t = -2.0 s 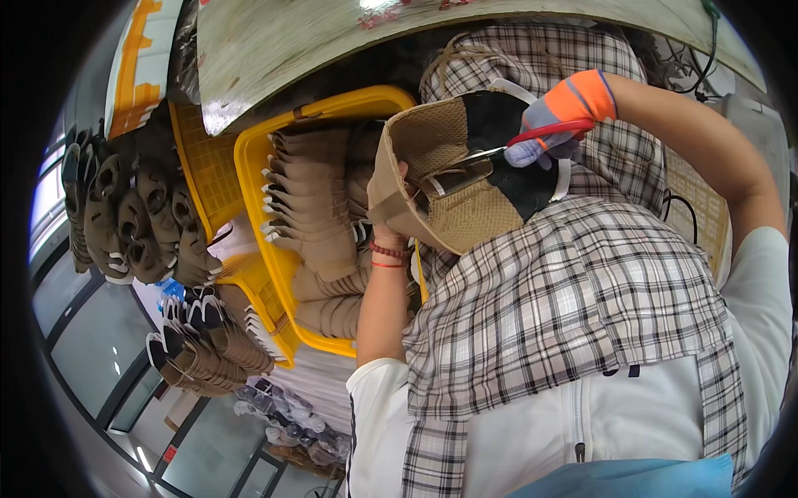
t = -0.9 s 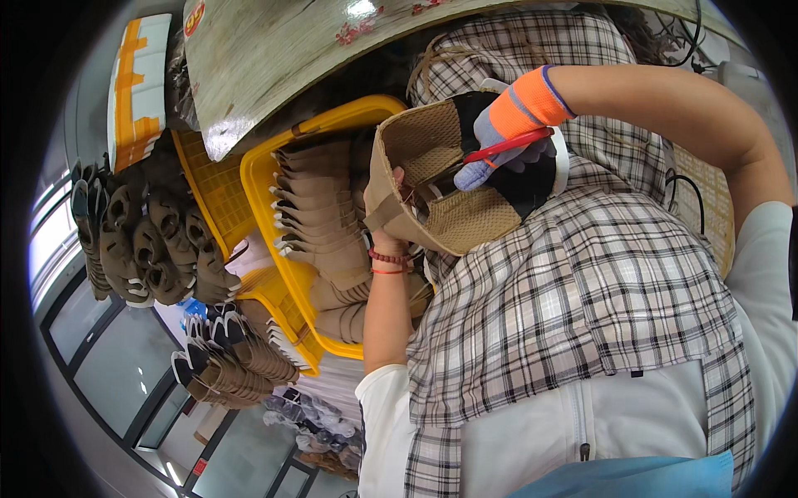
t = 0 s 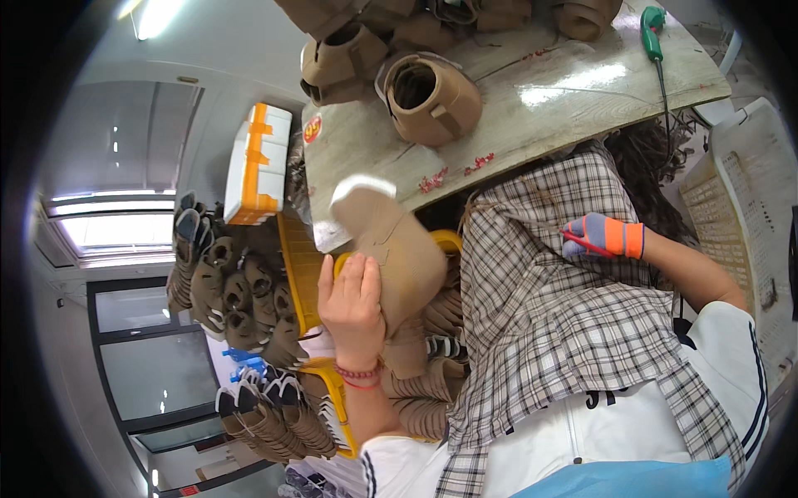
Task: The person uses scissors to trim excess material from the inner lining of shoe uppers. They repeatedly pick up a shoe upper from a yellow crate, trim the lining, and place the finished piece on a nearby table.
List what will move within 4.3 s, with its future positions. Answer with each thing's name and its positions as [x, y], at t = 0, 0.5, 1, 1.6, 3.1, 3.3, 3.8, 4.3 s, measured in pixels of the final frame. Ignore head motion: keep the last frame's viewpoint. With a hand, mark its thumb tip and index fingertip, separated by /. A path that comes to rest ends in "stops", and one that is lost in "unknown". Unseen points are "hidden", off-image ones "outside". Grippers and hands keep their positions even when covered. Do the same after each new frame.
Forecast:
red-handled scissors: [567, 235] [560, 241] [559, 247] [559, 251] [575, 239] [590, 218] [576, 155] [529, 263]
brown shoe upper: [393, 253] [403, 82] [417, 97] [455, 90] [458, 81] [458, 81] hidden hidden
brown shoe upper: hidden hidden hidden hidden [207, 166] [386, 271] [499, 287] [502, 289]
left hand: [371, 284]/[368, 265] [360, 70]/[379, 54] [383, 76]/[397, 54] [424, 51]/[451, 36] [172, 254]/[175, 236] [316, 332]/[325, 326] [424, 317]/[448, 316] [462, 303]/[460, 291]
right hand: [562, 253]/[569, 250] [560, 261]/[565, 255] [558, 272]/[562, 257] [559, 275]/[562, 257] [567, 258]/[566, 249] [575, 222]/[571, 219] [584, 164]/[575, 147] [544, 266]/[537, 248]

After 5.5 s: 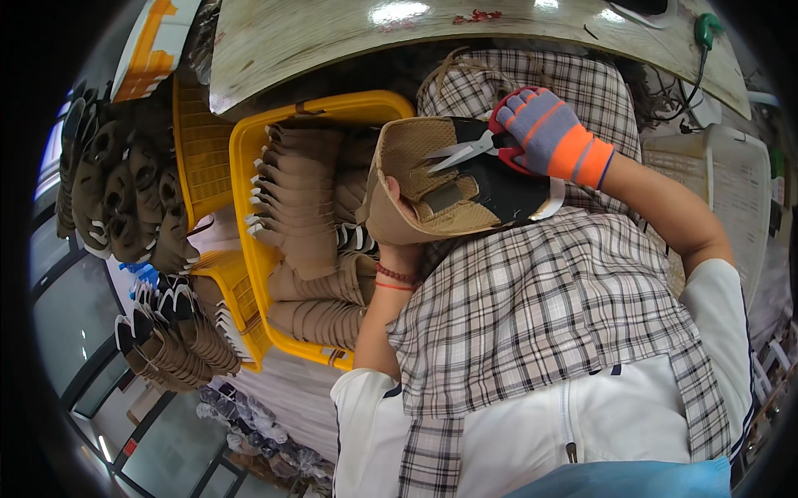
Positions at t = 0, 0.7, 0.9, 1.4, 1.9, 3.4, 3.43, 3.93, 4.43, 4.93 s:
red-handled scissors: [484, 144] [467, 148] [469, 140] [484, 178] [466, 181] [516, 173] [516, 173] [520, 168] [486, 167] [475, 181]
left hand: [389, 181]/[401, 157] [391, 181]/[404, 154] [390, 176]/[399, 148] [402, 216]/[398, 200] [409, 218]/[409, 204] [415, 220]/[411, 201] [415, 220]/[411, 201] [412, 216]/[409, 198] [422, 217]/[421, 196] [422, 218]/[423, 194]
right hand: [509, 145]/[503, 120] [495, 137]/[488, 120] [500, 136]/[494, 118] [513, 179]/[502, 160] [505, 177]/[501, 158] [543, 174]/[539, 153] [543, 175]/[539, 153] [539, 183]/[546, 159] [517, 176]/[516, 144] [497, 204]/[513, 166]

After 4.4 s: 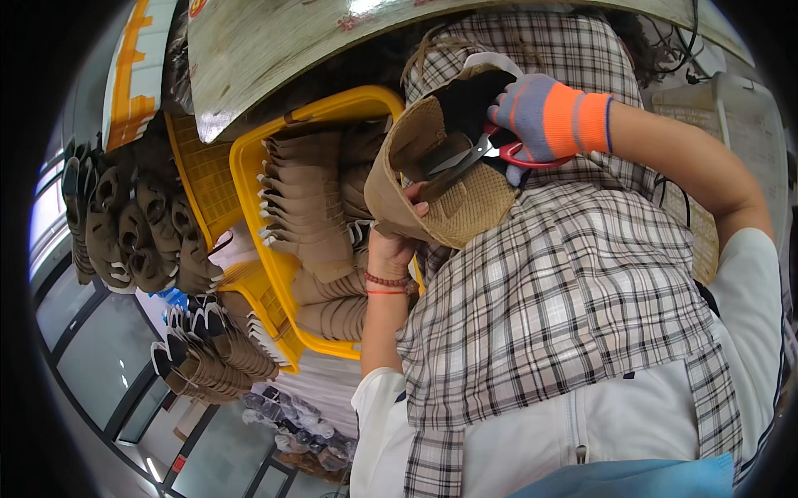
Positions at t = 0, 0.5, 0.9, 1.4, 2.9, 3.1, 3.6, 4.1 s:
red-handled scissors: [483, 147] [473, 163] [499, 147] [466, 134] [509, 150] [511, 150] [497, 101] [499, 105]
brown shoe upper: [443, 156] [443, 158] [446, 153] [451, 168] [445, 160] [446, 154] [445, 133] [447, 133]
left hand: [424, 207]/[422, 185] [425, 208]/[424, 183] [399, 192]/[403, 174] [366, 161]/[375, 141] [397, 153]/[386, 130] [394, 149]/[392, 132] [399, 132]/[396, 112] [403, 134]/[403, 116]
right hand: [516, 151]/[512, 117] [499, 185]/[511, 142] [528, 164]/[539, 148] [456, 142]/[526, 158] [529, 183]/[533, 132] [531, 176]/[539, 143] [523, 105]/[515, 81] [523, 113]/[519, 91]

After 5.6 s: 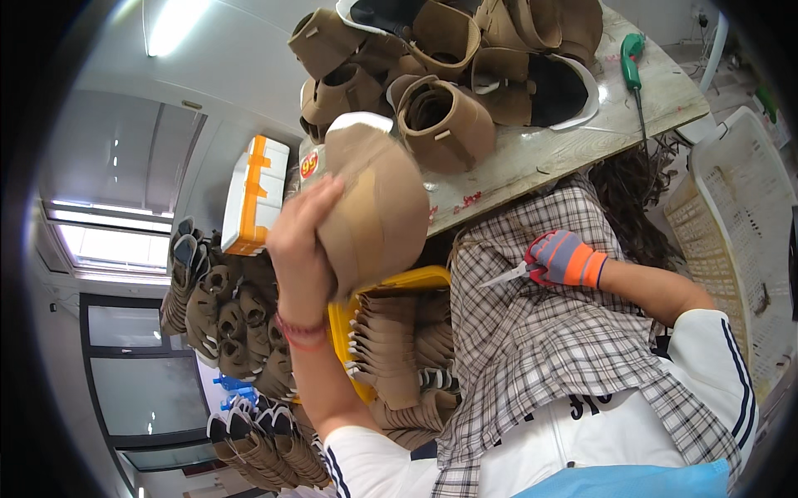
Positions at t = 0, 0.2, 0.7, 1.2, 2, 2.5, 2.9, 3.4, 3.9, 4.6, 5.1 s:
red-handled scissors: [522, 270] [519, 274] [514, 277] [512, 284] [510, 280] [518, 250] [562, 228] [523, 269] [519, 281] [509, 285] [491, 293]
brown shoe upper: [372, 205] [392, 119] [440, 104] [429, 129] [367, 178] [379, 235] stops
brown shoe upper: [418, 27] [418, 27] [418, 27] [418, 27] [418, 27] [418, 27] [412, 36] [486, 325] [485, 324] [488, 318] [491, 317]
left hand: [329, 215]/[337, 187] [343, 103]/[368, 86] [396, 92]/[423, 80] [408, 106]/[425, 98] [342, 158]/[355, 128] [429, 96]/[427, 108] [336, 55]/[340, 61] [439, 300]/[445, 307] [447, 340]/[453, 324] [440, 329]/[441, 313] [443, 329]/[449, 313]
right hand: [534, 276]/[536, 263] [531, 279]/[533, 265] [529, 283]/[531, 271] [525, 286]/[524, 273] [523, 285]/[521, 273] [526, 260]/[524, 246] [550, 234]/[549, 225] [541, 270]/[533, 254] [537, 274]/[519, 260] [527, 279]/[515, 266] [512, 285]/[497, 269]

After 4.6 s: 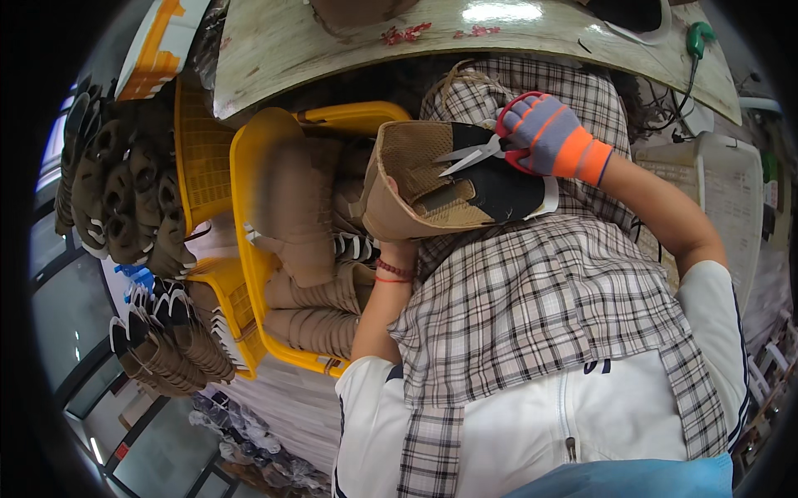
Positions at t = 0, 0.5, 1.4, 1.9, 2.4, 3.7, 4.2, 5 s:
red-handled scissors: [493, 147] [467, 148] [489, 150] [476, 194] [467, 192] [505, 175] [508, 183] [478, 196]
brown shoe upper: [451, 179] [454, 178] [450, 178] [444, 195] [446, 193] [451, 187] [450, 189] [447, 192]
left hand: [386, 179]/[388, 158] [389, 180]/[397, 161] [376, 185]/[386, 171] [410, 231]/[410, 218] [413, 232]/[412, 218] [420, 231]/[417, 211] stops
right hand: [516, 148]/[509, 127] [496, 148]/[486, 122] [510, 159]/[509, 135] [503, 194]/[495, 174] [501, 189]/[497, 169] [529, 179]/[524, 156] [536, 188]/[535, 170] [494, 226]/[510, 190]

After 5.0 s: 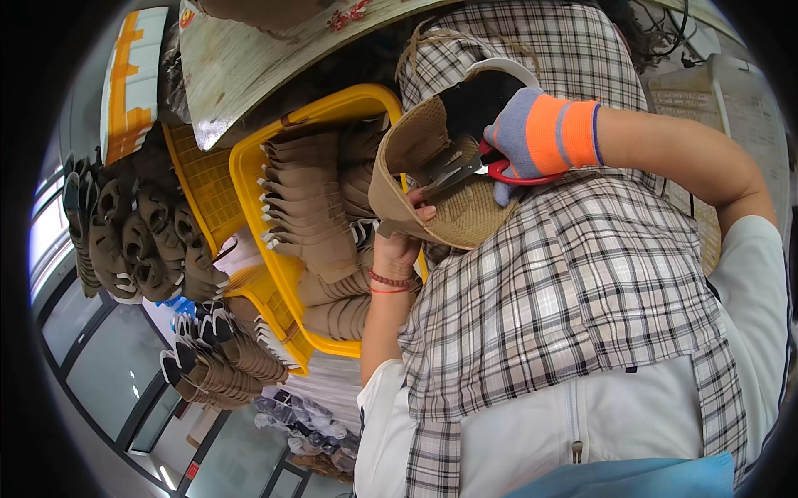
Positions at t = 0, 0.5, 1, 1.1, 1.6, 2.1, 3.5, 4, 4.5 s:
red-handled scissors: [476, 163] [489, 136] [460, 133] [461, 140] [550, 113] [530, 120] [544, 97] [572, 99] [518, 99]
brown shoe upper: [449, 162] [449, 156] [447, 159] [447, 160] [334, 200] outside [251, 11] stops
left hand: [430, 213]/[425, 189] [373, 176]/[381, 163] [389, 169]/[384, 157] [390, 168]/[386, 157] [276, 240]/[263, 193] unknown
right hand: [499, 194]/[512, 149] [492, 153]/[547, 154] [455, 158]/[516, 150] [459, 162]/[511, 149] [559, 137]/[559, 139] [537, 140]/[541, 147] [561, 120]/[538, 132] [544, 108]/[539, 90] [541, 105]/[538, 80]

